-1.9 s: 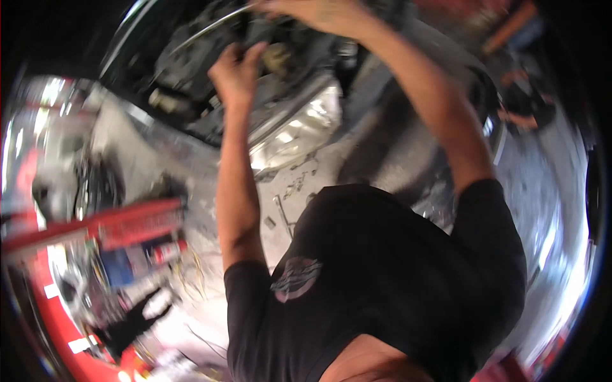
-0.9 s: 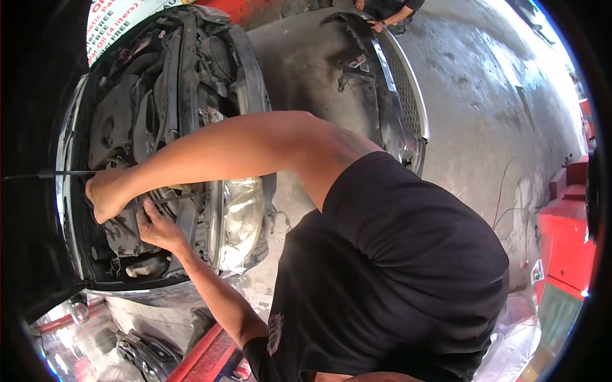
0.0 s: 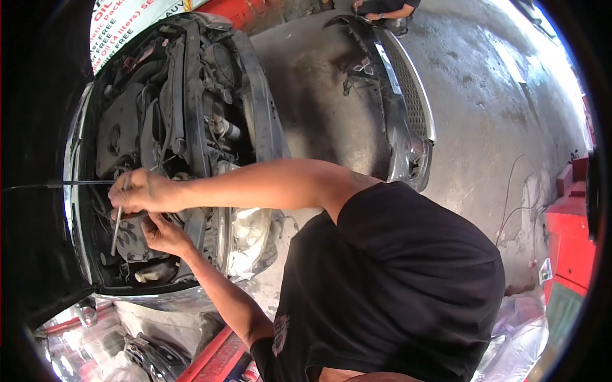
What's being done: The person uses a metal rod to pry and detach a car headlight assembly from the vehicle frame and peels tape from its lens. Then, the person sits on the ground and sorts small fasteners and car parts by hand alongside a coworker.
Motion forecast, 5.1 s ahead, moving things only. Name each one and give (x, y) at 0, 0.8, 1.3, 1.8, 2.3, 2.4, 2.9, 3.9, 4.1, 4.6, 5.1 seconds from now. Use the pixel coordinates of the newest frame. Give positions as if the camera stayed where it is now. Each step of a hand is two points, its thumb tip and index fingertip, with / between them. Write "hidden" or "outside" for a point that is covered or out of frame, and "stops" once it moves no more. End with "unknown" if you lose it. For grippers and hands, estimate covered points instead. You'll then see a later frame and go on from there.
metal T-handle socket wrench: (118, 220) (115, 226) (113, 230) (119, 226) (125, 223) (122, 212) (119, 217) (114, 226) (122, 229) (145, 228) (170, 228)
right hand: (115, 199)/(115, 199) (144, 244)/(137, 239) (116, 220)/(116, 220) (121, 220)/(126, 211) (131, 228)/(122, 223) (127, 218)/(125, 218) (121, 210)/(115, 197) (130, 226)/(117, 205) (129, 230)/(119, 191) (124, 236)/(128, 223) (112, 221)/(108, 219)

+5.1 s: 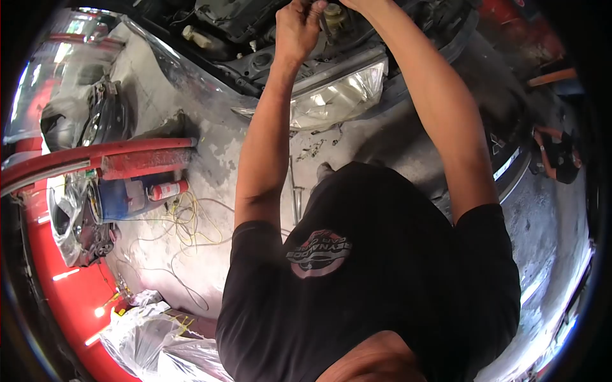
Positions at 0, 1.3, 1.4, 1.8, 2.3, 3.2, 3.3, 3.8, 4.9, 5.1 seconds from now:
metal T-handle socket wrench: (324, 25) hidden hidden outside (358, 5) (436, 110) (413, 119) (382, 77) (394, 71) (396, 72)
left hand: (320, 1)/(320, 5) (329, 2)/(320, 7) (335, 6)/(323, 13) (346, 17)/(331, 12) (345, 35)/(335, 29) (314, 30)/(318, 37) (306, 25)/(312, 32) (328, 24)/(320, 22) (318, 15)/(313, 19) (319, 15)/(313, 19)
right hand: outside outside outside outside outside (440, 72)/(431, 72) (414, 85)/(408, 83) (386, 62)/(381, 60) (388, 57)/(380, 60) (390, 55)/(383, 60)

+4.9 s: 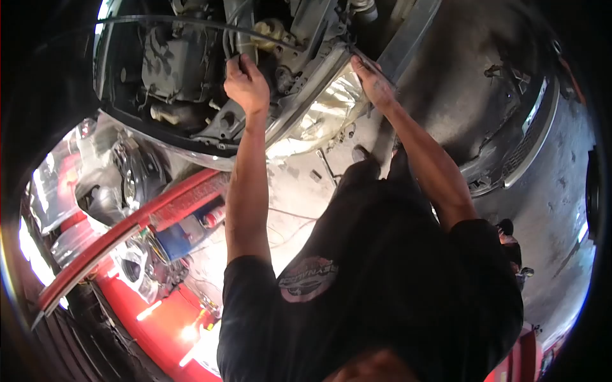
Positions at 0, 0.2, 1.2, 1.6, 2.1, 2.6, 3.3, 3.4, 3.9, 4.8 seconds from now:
metal T-handle socket wrench: (368, 65) (369, 66) (366, 43) (368, 47) (371, 52) (373, 56) (420, 112) (424, 119) (426, 128) (422, 100)
left hand: (246, 53)/(246, 57) (246, 53)/(245, 58) (301, 116)/(303, 117) (177, 150)/(182, 150) (174, 136)/(175, 136) (173, 134)/(173, 131) (240, 57)/(238, 58) (241, 55)/(240, 59) (242, 73)/(233, 73) (222, 87)/(214, 85)
right hand: (352, 53)/(348, 55) (351, 52)/(351, 53) (354, 50)/(350, 56) (349, 39)/(346, 36) (351, 46)/(362, 44) (360, 58)/(358, 55) (415, 105)/(409, 101) (422, 114)/(417, 108) (421, 126)/(418, 124) (468, 117)/(455, 116)

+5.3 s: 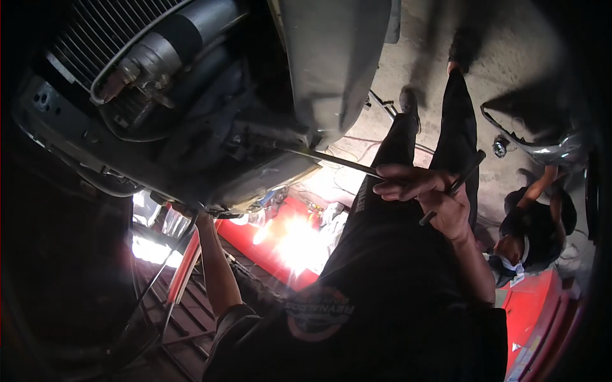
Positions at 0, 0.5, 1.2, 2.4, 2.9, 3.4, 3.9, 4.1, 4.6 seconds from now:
metal T-handle socket wrench: (354, 166) (332, 165) (343, 176) (351, 213) (351, 211) (358, 210) (368, 221) (368, 218) (358, 224)
left hand: (194, 193)/(188, 194) (196, 190)/(191, 191) (189, 181)/(181, 182) (313, 173)/(322, 182) (337, 176)/(340, 181) (335, 153)/(355, 166) (323, 193)/(347, 183) (326, 195)/(348, 184) (334, 158)/(352, 157)
right hand: (423, 197)/(401, 200) (399, 190)/(379, 182) (400, 189)/(378, 174) (385, 261)/(399, 235) (396, 266)/(412, 237) (416, 261)/(406, 261) (428, 266)/(414, 231) (421, 252)/(415, 221) (399, 293)/(396, 293)

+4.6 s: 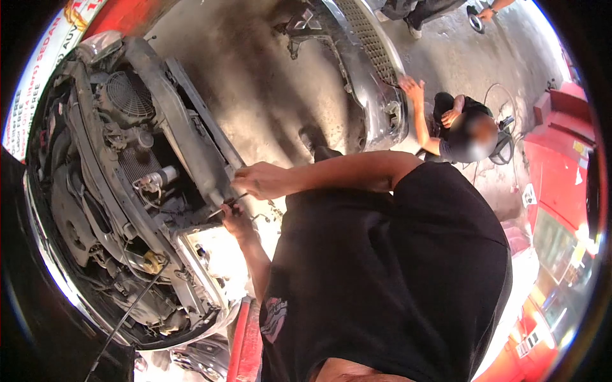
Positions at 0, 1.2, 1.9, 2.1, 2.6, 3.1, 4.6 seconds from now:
left hand: (220, 201)/(227, 199) (219, 207)/(223, 197) (217, 210)/(225, 208) (214, 212)/(226, 210) (212, 210)/(225, 207) (212, 209)/(227, 207) (220, 213)/(229, 209)
right hand: (247, 192)/(237, 186) (243, 202)/(246, 198) (238, 210)/(239, 202) (240, 210)/(241, 199) (238, 209)/(239, 200) (238, 209)/(243, 200) (193, 217)/(185, 211)

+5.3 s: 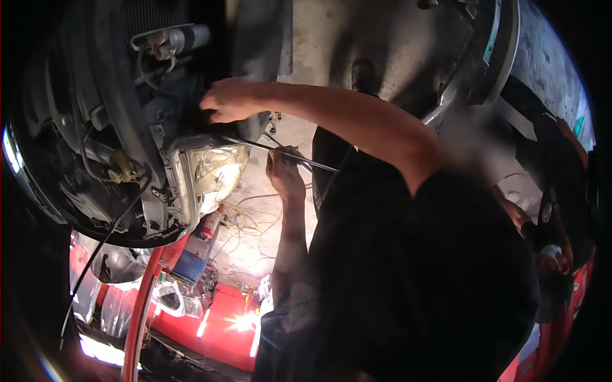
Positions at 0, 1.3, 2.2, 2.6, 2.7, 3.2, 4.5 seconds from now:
metal T-handle socket wrench: (282, 153) (193, 120) (175, 107) (180, 109) (182, 111) (176, 116) (220, 218)
clear broken headlight lens piece: hidden (210, 201) (210, 201) (210, 201) (211, 203) (210, 213) (233, 230)
left hand: (269, 147)/(286, 146) (236, 187)/(238, 188) (234, 192)/(236, 196) (228, 199)/(228, 190) (222, 200)/(224, 196) (219, 200)/(222, 203) (222, 222)/(223, 214)
right hand: (216, 118)/(212, 108) (185, 141)/(196, 138) (188, 122)/(187, 121) (189, 118)/(184, 119) (188, 118)/(182, 119) (187, 125)/(182, 119) (235, 222)/(229, 213)

